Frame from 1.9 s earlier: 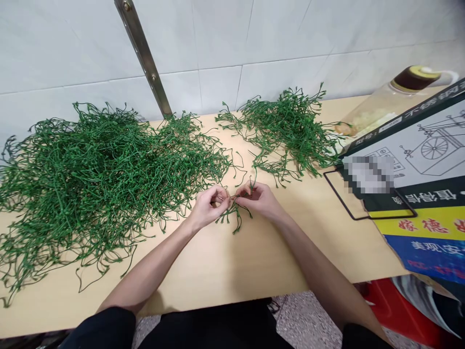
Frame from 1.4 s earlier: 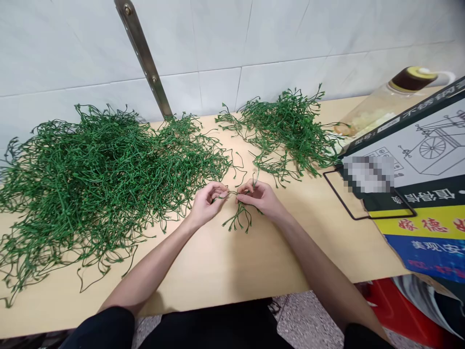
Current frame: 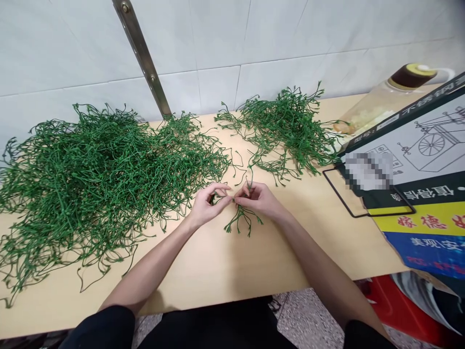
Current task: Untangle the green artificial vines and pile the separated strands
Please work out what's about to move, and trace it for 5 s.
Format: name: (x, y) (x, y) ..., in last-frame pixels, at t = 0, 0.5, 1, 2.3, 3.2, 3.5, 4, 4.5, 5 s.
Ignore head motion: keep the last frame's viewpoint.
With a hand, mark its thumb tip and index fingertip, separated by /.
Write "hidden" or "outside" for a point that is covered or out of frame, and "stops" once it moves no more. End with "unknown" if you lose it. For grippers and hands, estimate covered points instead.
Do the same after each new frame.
left hand: (232, 198)/(231, 189) (231, 201)/(231, 183) (230, 198)/(232, 191) (236, 205)/(231, 189) (230, 195)/(230, 194) (233, 203)/(234, 203) (231, 199)/(239, 188) (233, 199)/(231, 201) (207, 180)/(201, 170)
right hand: (234, 200)/(250, 197) (234, 198)/(250, 196) (235, 197)/(252, 195) (234, 198)/(251, 195) (239, 192)/(258, 192) stops

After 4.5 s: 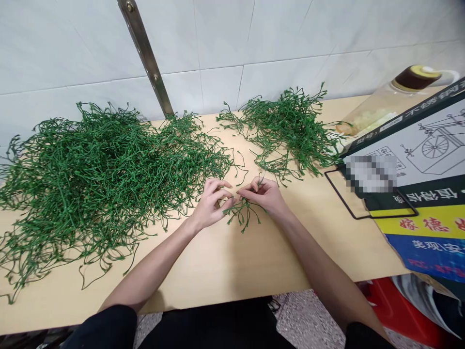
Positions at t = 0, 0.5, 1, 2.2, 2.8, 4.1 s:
left hand: (234, 199)/(232, 201) (208, 180)/(202, 170) (235, 202)/(232, 186) (239, 212)/(239, 199) (228, 192)/(231, 193) (233, 196)/(232, 195)
right hand: (239, 193)/(258, 193) (239, 192)/(258, 192) (239, 192)/(256, 194) (236, 203)/(251, 195) (235, 202)/(252, 195) (238, 198)/(244, 192)

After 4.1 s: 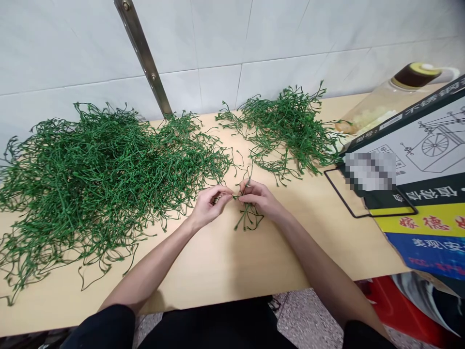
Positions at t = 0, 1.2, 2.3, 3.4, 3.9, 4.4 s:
small bunch of green artificial vines: (243, 204) (238, 199) (235, 199) (234, 197) (239, 196) (239, 196)
left hand: (232, 196)/(232, 195) (231, 200)/(234, 183) (230, 200)/(239, 193) (230, 196)/(232, 196) (235, 200)/(237, 192) (226, 198)/(237, 193)

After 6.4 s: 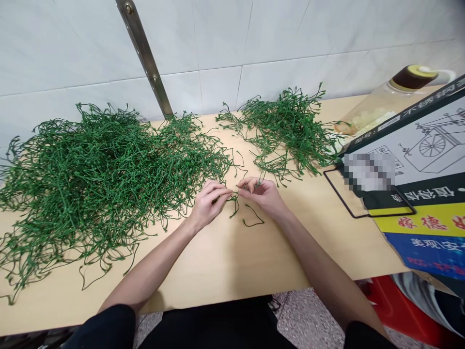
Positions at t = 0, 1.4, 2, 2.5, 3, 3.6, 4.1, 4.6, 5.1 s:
left hand: (231, 195)/(234, 193) (233, 204)/(240, 199) (228, 202)/(239, 194) (230, 201)/(239, 196) (229, 197)/(238, 192) (232, 196)/(236, 193) (234, 197)/(224, 173) (232, 193)/(236, 193) (221, 186)/(225, 185)
right hand: (238, 193)/(253, 195) (238, 197)/(236, 185) (239, 196)/(237, 193) (238, 197)/(238, 195) (237, 197)/(238, 193) (236, 196)/(239, 189) (236, 196)/(241, 189) (233, 200)/(239, 191) (240, 189)/(248, 184)

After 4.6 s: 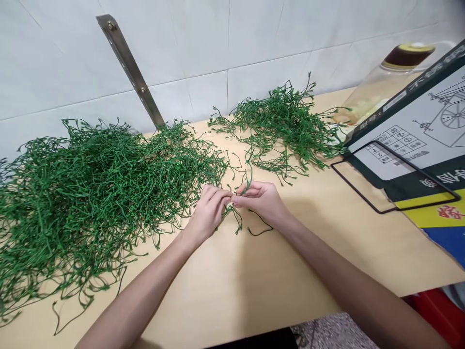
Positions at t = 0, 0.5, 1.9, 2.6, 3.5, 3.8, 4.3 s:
left hand: (229, 197)/(234, 197) (217, 191)/(221, 189) (226, 194)/(220, 186) (228, 207)/(231, 190) (229, 202)/(226, 199) (229, 201)/(238, 198) (228, 198)/(234, 196)
right hand: (231, 204)/(237, 194) (237, 190)/(246, 185) (233, 198)/(242, 193) (234, 201)/(244, 191) (232, 205)/(238, 197) stops

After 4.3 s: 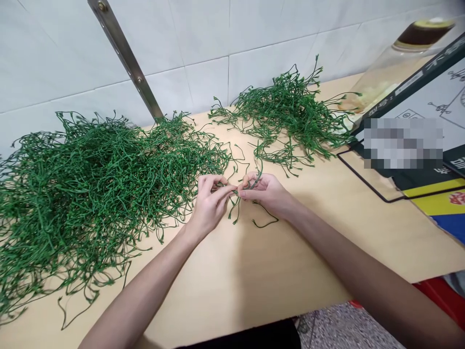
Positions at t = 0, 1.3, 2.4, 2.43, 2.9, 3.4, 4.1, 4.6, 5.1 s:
left hand: (232, 190)/(237, 189) (231, 189)/(234, 185) (235, 196)/(232, 170) (234, 196)/(235, 173) (233, 190)/(238, 183) (238, 193)/(235, 190) (231, 190)/(233, 186) (229, 191)/(234, 196) (228, 194)/(238, 197)
right hand: (237, 196)/(243, 189) (240, 186)/(245, 180) (237, 191)/(246, 182) (237, 191)/(247, 182) (236, 191)/(246, 183) (240, 188)/(250, 181) (237, 191)/(248, 182) (237, 187)/(245, 182) (238, 192)/(249, 181)

